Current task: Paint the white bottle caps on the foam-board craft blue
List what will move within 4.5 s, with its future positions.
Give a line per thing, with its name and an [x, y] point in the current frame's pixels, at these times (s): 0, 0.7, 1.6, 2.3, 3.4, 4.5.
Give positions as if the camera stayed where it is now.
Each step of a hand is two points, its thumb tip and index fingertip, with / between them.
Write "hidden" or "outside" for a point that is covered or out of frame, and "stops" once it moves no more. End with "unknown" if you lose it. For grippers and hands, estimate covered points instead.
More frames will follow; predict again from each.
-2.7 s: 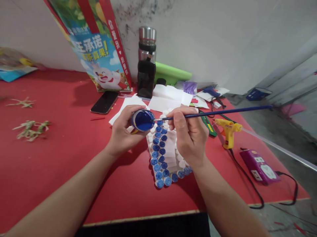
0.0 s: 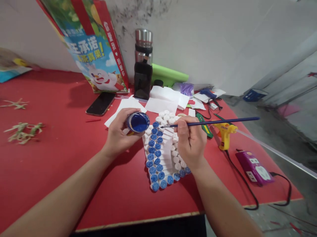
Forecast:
long blue paintbrush: [213, 122] [217, 120] [214, 119] [207, 123] [210, 129] [212, 120]
right hand: [181, 123]/[175, 126] [187, 120]/[181, 123] [185, 121]/[178, 125] [177, 125]/[171, 129] [174, 129]/[170, 132] [183, 122]/[178, 128]

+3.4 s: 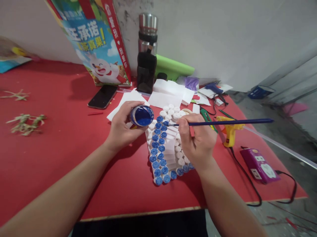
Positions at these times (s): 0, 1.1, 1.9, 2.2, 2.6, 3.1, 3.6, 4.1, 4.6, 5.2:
long blue paintbrush: [220, 122] [222, 113] [228, 115] [223, 115] [222, 113] [225, 113] [228, 114] [230, 107] [209, 104] [205, 112]
right hand: [181, 122]/[176, 126] [190, 115]/[184, 122] [192, 114]/[186, 120] [190, 115]/[184, 118] [190, 114]/[184, 119] [192, 113]/[186, 119] [193, 114]/[186, 119] [197, 105]/[188, 116] [184, 102]/[176, 112] [167, 117]/[163, 120]

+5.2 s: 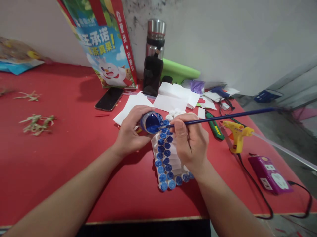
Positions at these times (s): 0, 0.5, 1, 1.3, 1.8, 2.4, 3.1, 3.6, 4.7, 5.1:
long blue paintbrush: [217, 118] [212, 118] [229, 116] [252, 107] [227, 111] [225, 112] [224, 112] [236, 109] [230, 105] [233, 107]
right hand: [176, 122]/[171, 125] [175, 122]/[170, 126] [189, 116]/[181, 120] [211, 107]/[200, 114] [190, 116]/[184, 120] [187, 117]/[181, 121] [187, 118]/[181, 122] [195, 113]/[189, 119] stops

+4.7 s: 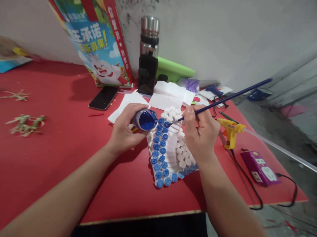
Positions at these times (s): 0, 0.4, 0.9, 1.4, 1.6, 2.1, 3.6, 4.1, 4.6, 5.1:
small jar of blue paint: [146, 120] [145, 119] [145, 119] [145, 119] [145, 119] [143, 118] [129, 110] [130, 108] [132, 110] [136, 111]
long blue paintbrush: [220, 101] [223, 104] [222, 103] [215, 106] [220, 107] [236, 102] [227, 113] [227, 103] [227, 102] [221, 100]
left hand: [151, 127]/[150, 109] [150, 127]/[150, 109] [151, 127]/[149, 109] [151, 126]/[149, 109] [151, 126]/[149, 109] [150, 126]/[148, 107] [143, 115]/[131, 98] [144, 116]/[132, 97] [147, 116]/[134, 102] [150, 122]/[139, 104]
right hand: [189, 109]/[184, 117] [187, 110]/[183, 117] [187, 110]/[182, 118] [180, 114]/[175, 121] [180, 115]/[176, 122] [226, 96]/[209, 107] [211, 96]/[209, 94] [222, 90]/[215, 93] [235, 86]/[213, 95] [222, 89]/[215, 100]

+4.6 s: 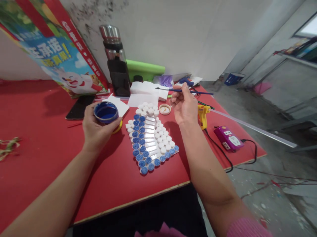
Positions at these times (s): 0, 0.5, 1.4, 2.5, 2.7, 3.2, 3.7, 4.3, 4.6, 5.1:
small jar of blue paint: [106, 114] [110, 114] [118, 122] [118, 122] [118, 127] [111, 153] [116, 153] [110, 157] [103, 160] [115, 145]
long blue paintbrush: [185, 91] [174, 90] [158, 103] [160, 105] [161, 103] [151, 103] [148, 106] [146, 108] [146, 109] [149, 106]
left hand: [122, 117]/[106, 106] [126, 121]/[111, 107] [128, 127]/[120, 112] [131, 129]/[122, 113] [127, 140]/[122, 118] [90, 171]/[127, 143] [93, 174]/[131, 149] [87, 177]/[126, 156] [79, 180]/[124, 158] [104, 171]/[132, 139]
right hand: [186, 77]/[174, 87] [170, 81]/[172, 91] [136, 107]/[136, 116] [137, 110]/[135, 114] [139, 106]/[137, 112] [136, 106]/[135, 116] [137, 107]/[137, 117] [133, 112]/[133, 121] [132, 111]/[132, 122] [137, 106]/[136, 116]

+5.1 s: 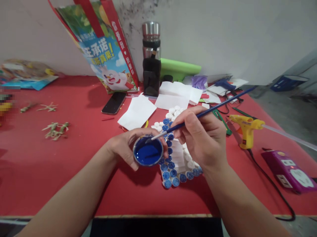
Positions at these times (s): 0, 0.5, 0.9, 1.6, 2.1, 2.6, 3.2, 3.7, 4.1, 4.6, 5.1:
small jar of blue paint: [148, 151] [154, 126] [150, 121] [151, 121] [141, 115] [143, 116] [144, 116] stops
long blue paintbrush: [200, 115] [210, 106] [219, 107] [220, 110] [242, 98] [277, 97] [234, 110] [225, 111] [224, 110] [226, 106] [226, 105]
left hand: [136, 179]/[165, 147] [163, 139]/[157, 115] [161, 132]/[150, 112] [161, 132]/[152, 113] [154, 124]/[140, 107] [156, 124]/[142, 109] [157, 125]/[143, 109] stops
right hand: [186, 114]/[178, 124] [200, 100]/[192, 110] [198, 102]/[190, 109] [192, 105]/[186, 114] [234, 86]/[221, 98] [244, 92]/[228, 105] [200, 110]/[194, 114] [196, 111]/[190, 115] [196, 109]/[191, 113] [201, 107]/[195, 112] [200, 106]/[195, 113]

